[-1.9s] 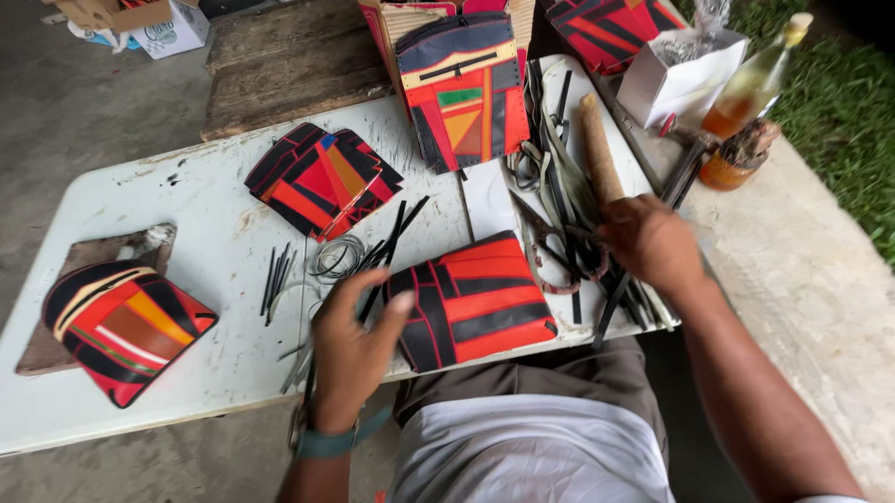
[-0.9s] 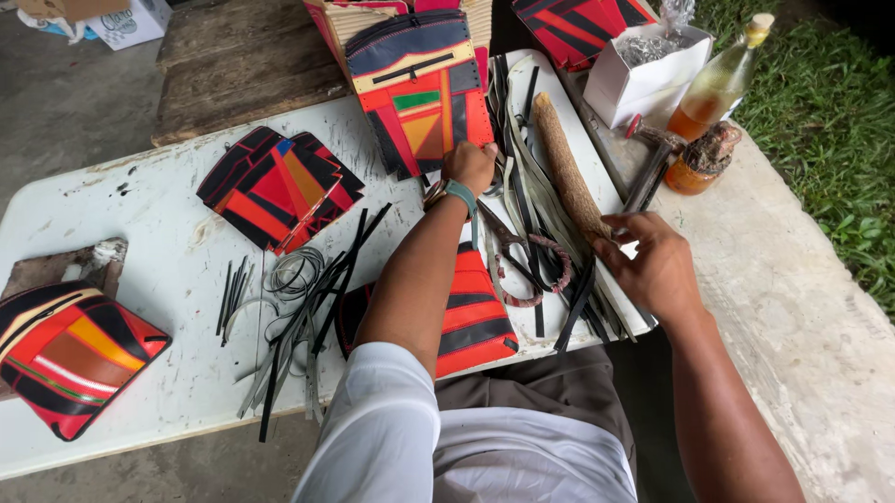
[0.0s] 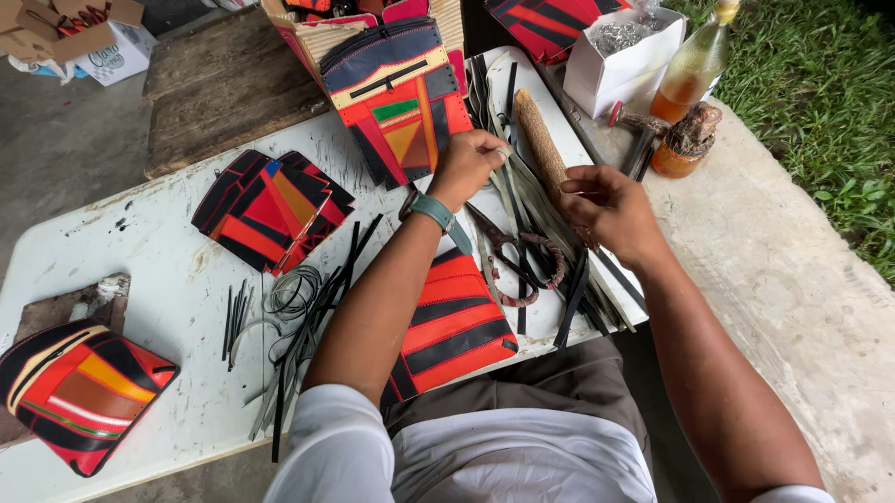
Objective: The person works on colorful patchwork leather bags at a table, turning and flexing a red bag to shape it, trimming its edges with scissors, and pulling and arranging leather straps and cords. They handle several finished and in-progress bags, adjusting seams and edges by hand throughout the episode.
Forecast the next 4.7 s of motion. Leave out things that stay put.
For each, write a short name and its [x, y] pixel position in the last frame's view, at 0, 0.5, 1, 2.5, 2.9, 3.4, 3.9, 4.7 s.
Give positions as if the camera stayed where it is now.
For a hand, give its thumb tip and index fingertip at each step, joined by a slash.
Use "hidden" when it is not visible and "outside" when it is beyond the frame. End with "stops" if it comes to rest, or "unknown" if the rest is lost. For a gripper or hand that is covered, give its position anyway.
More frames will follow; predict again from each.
stack of patchwork leather panels with zipper slots: [399, 101] [399, 101] [399, 101] [358, 106] [282, 58] [233, 79] [317, 111] [332, 96]
bundle of black and grey leather straps: [538, 210] [521, 216] [527, 219] [507, 225] [491, 203] [519, 192] [510, 174] [526, 165]
thick wooden stick: [548, 161] [525, 148] stops
left hand: [510, 149]/[511, 141] [487, 179]/[487, 169] [493, 162]/[496, 126] [305, 82]/[285, 29] [202, 5]/outside [172, 49]/outside [300, 81]/[282, 39] [322, 67]/[309, 23]
right hand: [569, 203]/[568, 179] [508, 187]/[490, 164] [534, 182]/[526, 169] [498, 180]/[478, 170] [431, 167]/[442, 92] [512, 176]/[524, 122] [525, 97]/[526, 81] [525, 108]/[539, 88]

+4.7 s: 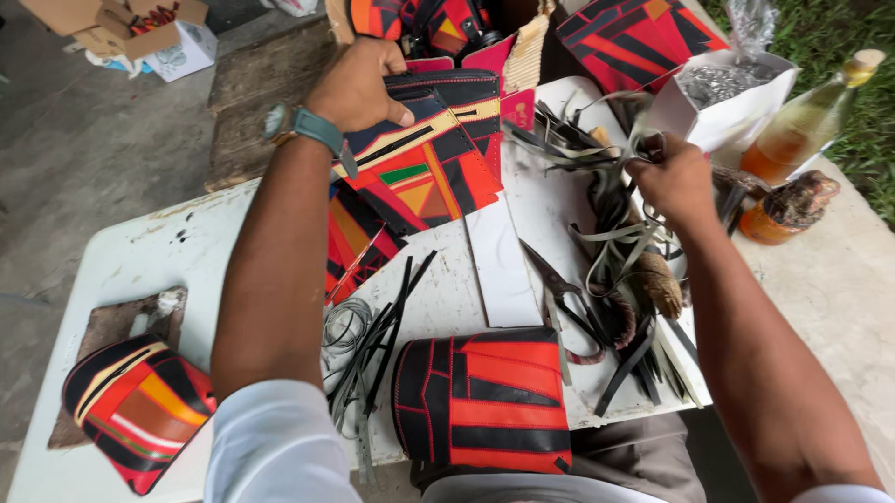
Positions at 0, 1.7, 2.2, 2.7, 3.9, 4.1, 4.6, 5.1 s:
stack of patchwork leather panels with zipper slots: [420, 154] [435, 211] stops
bundle of black and grey leather straps: [615, 224] [653, 324] [629, 287] [619, 303] stops
long black leather strip with grey backing: hidden [744, 193] [598, 209] [477, 222] [302, 330] [305, 421] outside outside
scissors with wrapped handles: [576, 305] [576, 305] [576, 305] [576, 305] [576, 305] [576, 305] [576, 305] [573, 328]
left hand: [412, 122]/[404, 77] [717, 164]/[717, 172] unknown
right hand: [626, 168]/[643, 143] [630, 285]/[675, 214] [604, 295]/[635, 280] [655, 299]/[649, 274] [686, 229]/[721, 158] [614, 362]/[592, 276] [653, 306]/[642, 229] [581, 343]/[560, 339]

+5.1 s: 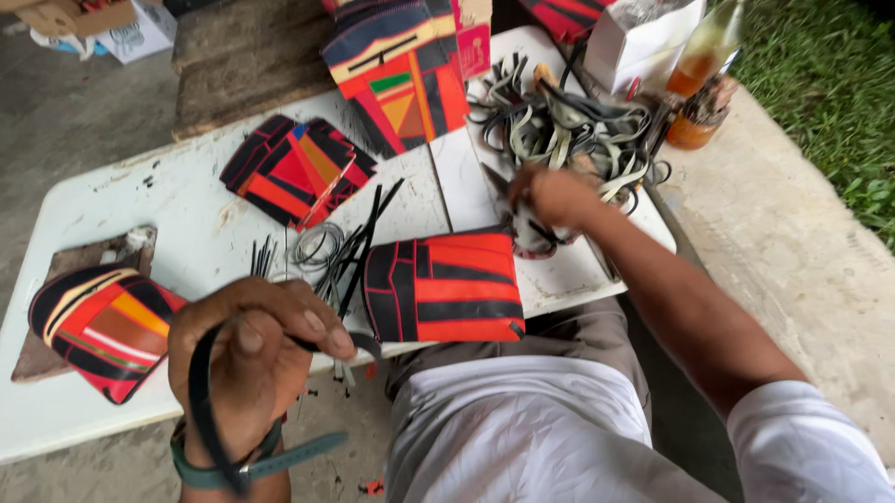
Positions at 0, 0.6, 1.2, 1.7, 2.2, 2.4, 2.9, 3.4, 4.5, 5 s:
red and black patchwork leather pouch: [443, 286] [443, 286] [443, 286] [449, 285] [491, 249] [489, 280] [499, 282] [503, 282] [493, 298] [491, 299]
long black leather strip with grey backing: [203, 370] [480, 311] [548, 357] [553, 356] [574, 339] [578, 347] [470, 335] [478, 334] [505, 315] [503, 316]
left hand: [250, 324]/[311, 328] [483, 293]/[493, 321] [419, 346]/[389, 311] [397, 355]/[377, 319] [407, 290]/[410, 291] [413, 298]/[418, 304] [447, 319]/[444, 347] [453, 327]/[460, 354] [446, 358]/[444, 344] [451, 346]/[447, 334]
right hand: [531, 199]/[514, 198] [522, 294]/[461, 264] [594, 268]/[594, 212] [586, 277]/[573, 254] [628, 240]/[619, 240] [603, 261]/[602, 257] [494, 324]/[490, 318] [502, 330]/[500, 324] [557, 294]/[562, 278] [552, 297]/[555, 281]

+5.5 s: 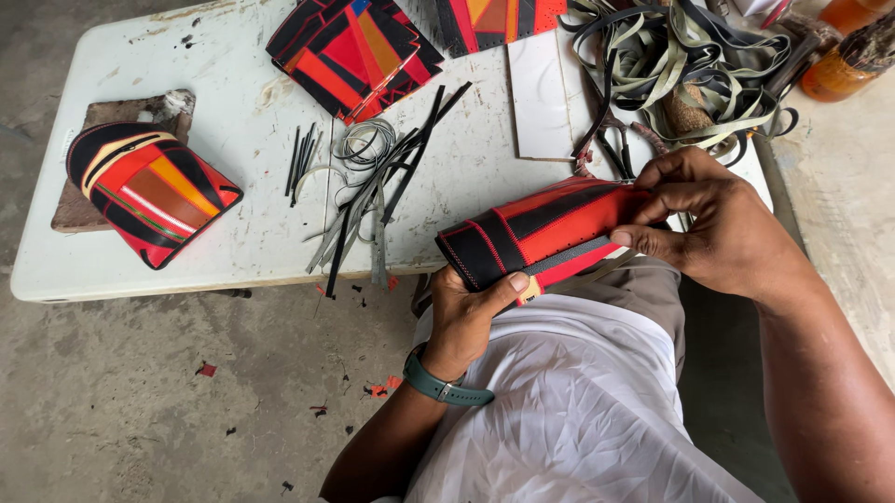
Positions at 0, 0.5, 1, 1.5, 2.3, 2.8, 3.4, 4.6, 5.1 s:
red and black patchwork leather pouch: [548, 238] [546, 237] [527, 233] [526, 215] [537, 211] [541, 212] [573, 184] [580, 232] [587, 233]
long black leather strip with grey backing: [573, 251] [571, 251] [545, 245] [576, 233] [617, 196] [616, 197] [572, 207] [596, 269] [600, 267]
left hand: [521, 275]/[519, 260] [522, 274]/[518, 256] [493, 255]/[415, 209] [573, 248]/[548, 168] [568, 230]/[549, 164] [570, 237]/[549, 168] [571, 257]/[551, 163] [558, 324]/[527, 262] [552, 303]/[530, 254]
right hand: [625, 241]/[637, 227] [613, 238]/[630, 223] [584, 235]/[600, 222] [587, 236]/[593, 217] [653, 184]/[659, 176] [642, 182]/[652, 176] [590, 209]/[604, 200] [662, 244]/[670, 235] [650, 252]/[659, 238]

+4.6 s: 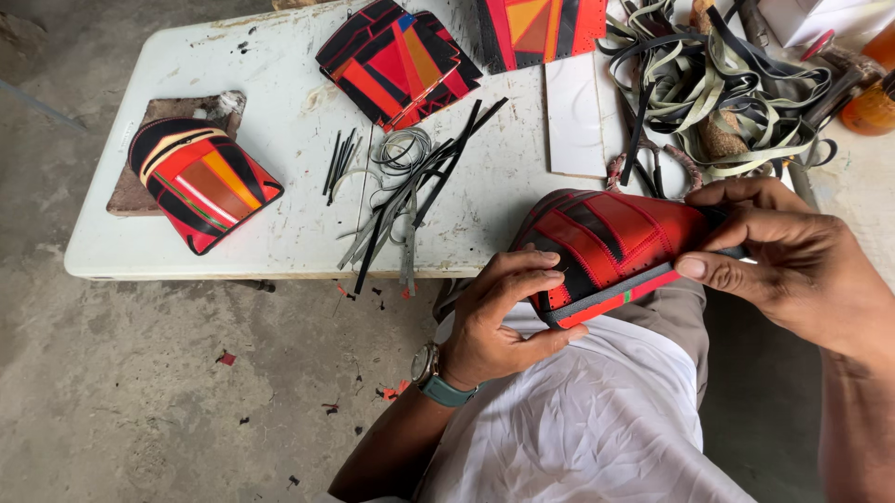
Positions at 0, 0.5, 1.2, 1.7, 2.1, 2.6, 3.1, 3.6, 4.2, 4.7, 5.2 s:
red and black patchwork leather pouch: [608, 251] [615, 252] [600, 258] [585, 271] [607, 281] [596, 279] [597, 280] [593, 259] [593, 220] [585, 222] [582, 225]
long black leather strip with grey backing: [622, 288] [626, 286] [610, 287] [634, 284] [664, 277] [660, 259] [657, 261] [608, 282] [608, 263] [590, 256] [579, 261]
left hand: [581, 338]/[556, 276] [578, 317]/[558, 269] [570, 315]/[551, 258] [590, 296]/[569, 234] [608, 299]/[587, 226] [601, 294]/[576, 226] [599, 298]/[576, 231] [547, 324]/[566, 240] [559, 299]/[541, 251] [563, 302]/[545, 253] [558, 295]/[540, 251]
right hand: [689, 268]/[698, 260] [676, 275]/[686, 262] [653, 268]/[670, 261] [610, 295]/[629, 278] [726, 268]/[751, 259] [721, 224]/[740, 224] [709, 226]/[730, 226] [638, 259]/[678, 254] [650, 260]/[650, 245] [619, 241]/[633, 228] [607, 240]/[624, 234]

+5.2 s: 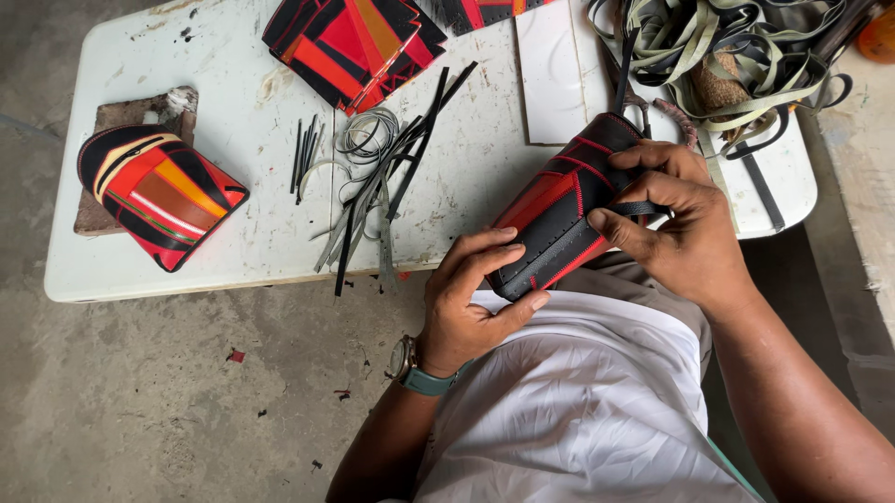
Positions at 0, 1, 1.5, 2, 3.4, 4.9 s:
red and black patchwork leather pouch: [566, 210] [594, 216] [596, 222] [595, 224] [486, 229] [511, 166]
long black leather strip with grey backing: [566, 251] [603, 237] [598, 238] [598, 240] [525, 212] [521, 136]
scissors with wrapped handles: [646, 112] [646, 112] [646, 112] [646, 112] [631, 136] [661, 125]
left hand: [545, 294]/[519, 247] [539, 270]/[526, 246] [541, 278]/[525, 252] [541, 279]/[526, 253] [464, 182]/[433, 157] [506, 103]/[523, 62]
right hand: [597, 222]/[616, 213] [672, 198]/[675, 186] [671, 197]/[679, 193] [673, 189]/[678, 159] [644, 181]/[636, 139] [665, 154]/[660, 95]

